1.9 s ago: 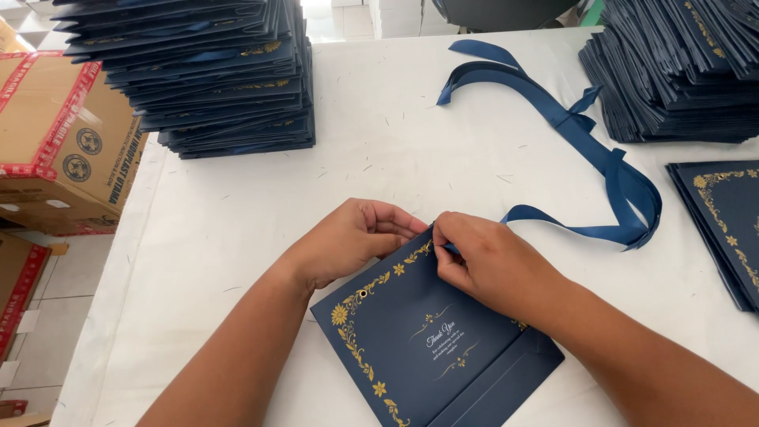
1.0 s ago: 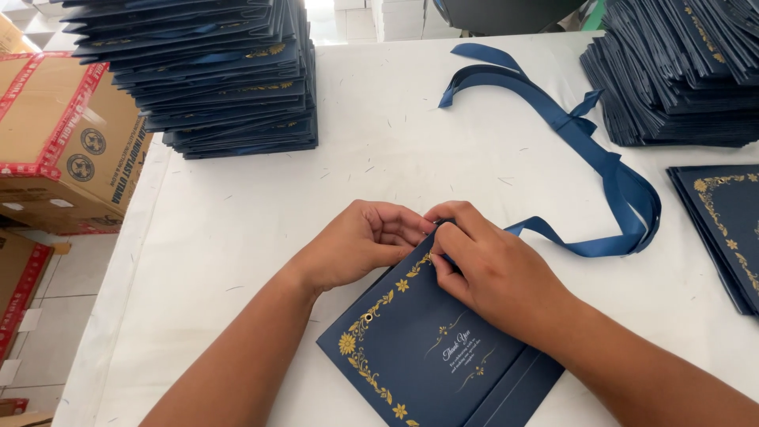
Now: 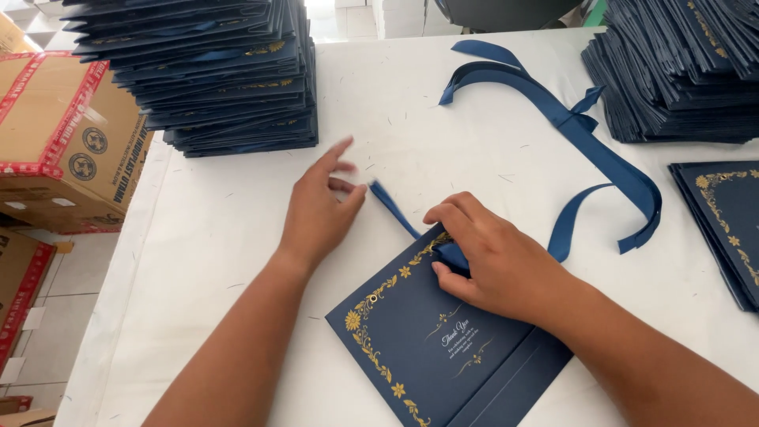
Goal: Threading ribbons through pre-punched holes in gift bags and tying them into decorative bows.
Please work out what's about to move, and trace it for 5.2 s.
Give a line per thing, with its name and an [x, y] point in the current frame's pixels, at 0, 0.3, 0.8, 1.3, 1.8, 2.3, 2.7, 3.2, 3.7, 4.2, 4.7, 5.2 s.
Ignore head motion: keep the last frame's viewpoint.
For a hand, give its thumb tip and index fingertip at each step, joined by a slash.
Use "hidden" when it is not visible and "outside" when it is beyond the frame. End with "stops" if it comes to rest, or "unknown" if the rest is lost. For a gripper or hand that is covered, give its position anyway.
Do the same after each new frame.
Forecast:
navy gift bag with gold floral border: [454, 333] [455, 333] [449, 330] [520, 331] [529, 337] stops
blue satin ribbon: [453, 255] [464, 245] [389, 188] [376, 193] [438, 233] [483, 232] [477, 228] [488, 237] stops
left hand: [360, 187]/[352, 140] [440, 237]/[444, 208] [378, 170]/[415, 191] [266, 136]/[306, 125] [442, 222]/[481, 198] [454, 225]/[457, 214] [435, 209]/[438, 185] [437, 216]/[442, 208] [439, 221]/[447, 214] [437, 218]/[442, 213] [439, 219]/[445, 212] [433, 230]/[441, 222]
right hand: [439, 265]/[427, 223] [481, 248]/[476, 239] [431, 262]/[436, 235] [504, 294]/[502, 226] [457, 226]/[447, 197] [464, 227]/[464, 172] [451, 229]/[456, 210] [457, 216]/[458, 218] [457, 215]/[452, 217] stops

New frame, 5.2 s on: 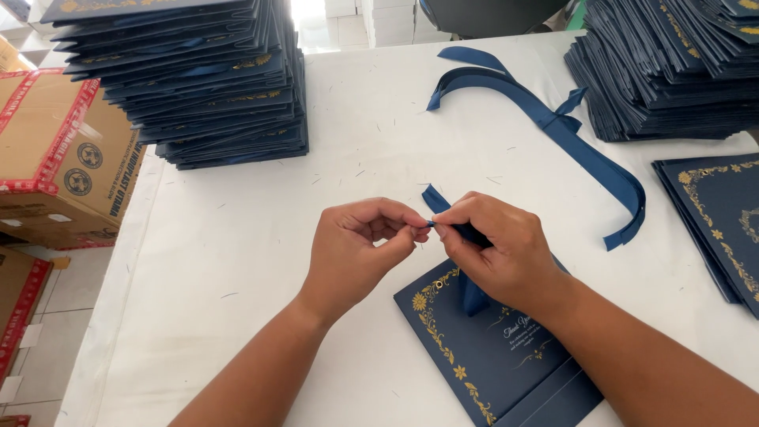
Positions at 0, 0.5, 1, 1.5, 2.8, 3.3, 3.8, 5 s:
navy gift bag with gold floral border: [515, 332] [515, 332] [515, 332] [515, 332] [481, 293] [475, 295] [469, 297] [477, 297]
blue satin ribbon: [472, 243] [476, 280] [474, 273] [484, 280] [456, 211] [461, 219] [448, 255] [460, 221]
left hand: [419, 232]/[426, 225] [421, 232]/[428, 227] [422, 226]/[428, 222] [429, 242]/[427, 228] [411, 254]/[427, 247] [409, 266]/[415, 251] [411, 265]/[415, 251] [414, 262]/[421, 250]
right hand: [440, 220]/[437, 223] [438, 228]/[432, 229] [439, 224]/[438, 221] [441, 220]/[440, 226] [431, 250]/[441, 259] [423, 263]/[433, 271] [426, 261]/[434, 260] [431, 256]/[441, 264]

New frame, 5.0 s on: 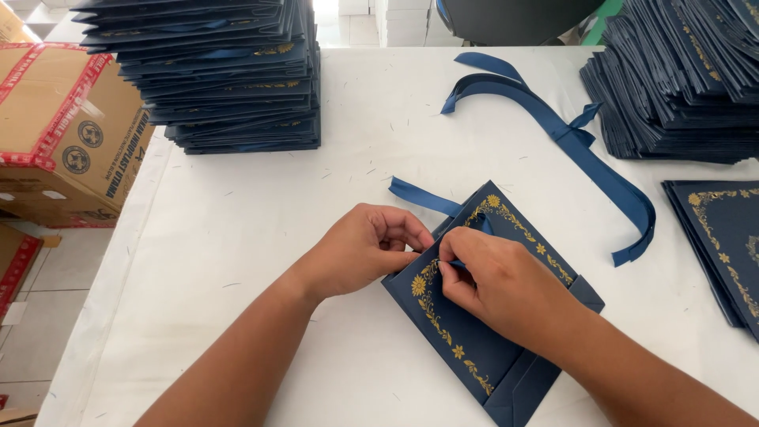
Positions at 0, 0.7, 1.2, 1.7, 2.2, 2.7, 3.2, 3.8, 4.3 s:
navy gift bag with gold floral border: [493, 305] [492, 303] [488, 302] [488, 307] [461, 338] [470, 342] stops
blue satin ribbon: [474, 228] [481, 220] [476, 222] [448, 272] [416, 291] [439, 307] [438, 306] [441, 236] [441, 244]
left hand: [425, 265]/[433, 254] [425, 256]/[433, 255] [419, 253]/[429, 252] [412, 251]/[422, 241] [314, 175]/[321, 148] [391, 240]/[357, 255] [411, 300]/[419, 279] [418, 262]/[409, 254] [426, 263]/[426, 257]
right hand: [443, 261]/[453, 270] [438, 271]/[447, 276] [435, 268]/[443, 273] [417, 300]/[414, 233] [418, 279]/[402, 229] [450, 237]/[461, 247] [473, 273]/[465, 264] [470, 248]/[472, 239] [477, 255]/[462, 253]

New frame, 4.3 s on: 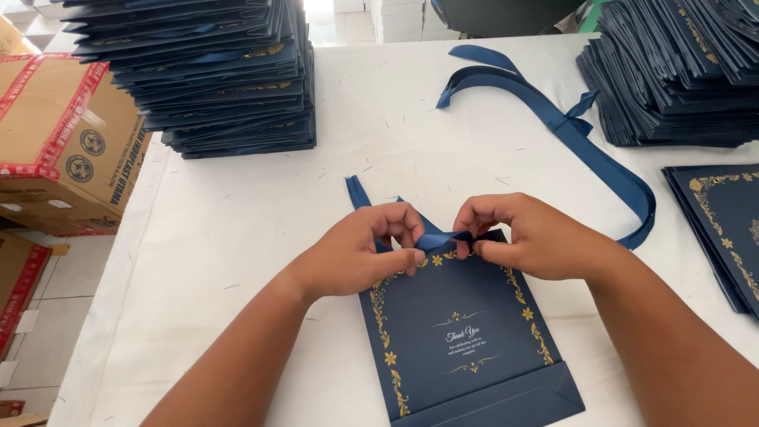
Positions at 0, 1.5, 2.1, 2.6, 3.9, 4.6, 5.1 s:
navy gift bag with gold floral border: [467, 338] [472, 343] [472, 342] [474, 346] [460, 359] stops
blue satin ribbon: [436, 240] [439, 242] [440, 241] [447, 236] [440, 284] stops
left hand: [422, 259]/[422, 253] [411, 252]/[416, 238] [423, 255]/[434, 239] [391, 238]/[368, 255] [388, 233]/[375, 243] [388, 210]/[371, 229] [413, 185]/[384, 173]
right hand: [473, 250]/[459, 248] [467, 245]/[487, 243] [457, 251]/[450, 229] [458, 228]/[464, 229] [459, 234]/[467, 244] [480, 183]/[477, 197] [437, 199]/[446, 193]

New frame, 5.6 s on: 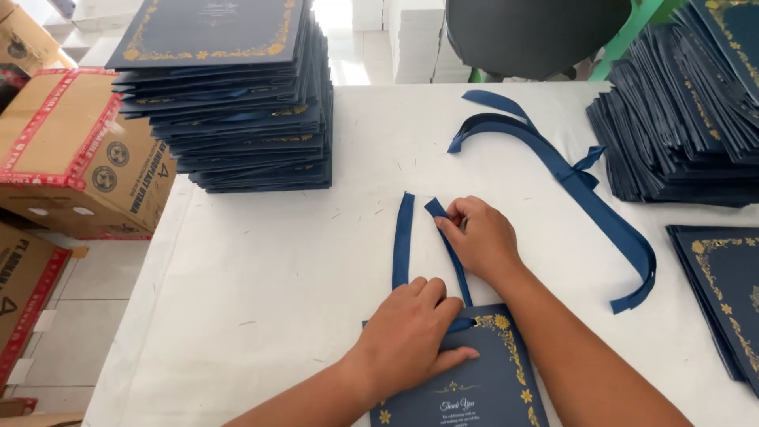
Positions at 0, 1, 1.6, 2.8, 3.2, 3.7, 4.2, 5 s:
navy gift bag with gold floral border: [457, 391] [455, 396] [455, 396] [455, 396] [455, 396] [455, 396] [455, 396] [438, 377]
blue satin ribbon: [457, 285] [443, 280] [427, 260] [428, 258] [429, 253] [428, 256] [428, 256] [417, 240]
left hand: [478, 354]/[449, 318] [408, 227]/[396, 222] [418, 210]/[426, 220] [408, 199]/[414, 206] [403, 205]/[417, 202] [418, 221]/[424, 208] [420, 220]/[424, 208] [386, 181]/[403, 182]
right hand: [439, 219]/[450, 228] [440, 219]/[435, 219] [422, 219]/[421, 217] [411, 224]/[405, 225] [413, 216]/[408, 222] [413, 230]/[413, 233] [412, 230]/[414, 233] [410, 235]/[409, 230]

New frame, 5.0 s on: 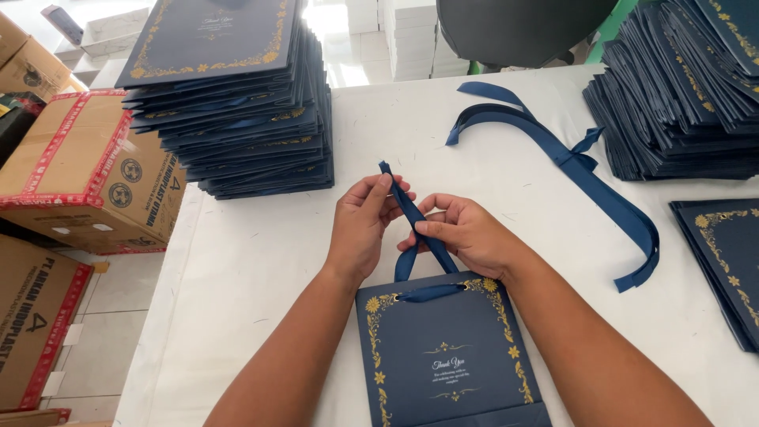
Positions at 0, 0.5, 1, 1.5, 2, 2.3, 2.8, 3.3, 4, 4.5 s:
navy gift bag with gold floral border: [448, 362] [445, 358] [442, 350] [448, 329] [447, 306] stops
blue satin ribbon: [421, 231] [408, 226] [409, 223] [400, 210] [412, 217] [409, 222] [415, 211] [408, 216] [414, 217] [420, 217]
left hand: [387, 176]/[404, 176] [391, 177]/[403, 175] [374, 173]/[389, 171] [367, 176]/[379, 178] [400, 203]/[407, 215] [399, 220]/[406, 226] [404, 210]/[383, 164] [398, 218]/[391, 164] [406, 213]/[410, 173] [411, 206]/[424, 164]
right hand: [413, 227]/[412, 222] [400, 235]/[414, 225] [412, 241]/[395, 237] [404, 223]/[404, 222] [417, 212]/[404, 202] [409, 215]/[412, 223] [415, 215]/[415, 221] [409, 224]/[408, 225] [416, 211]/[416, 224] [419, 209]/[413, 197]

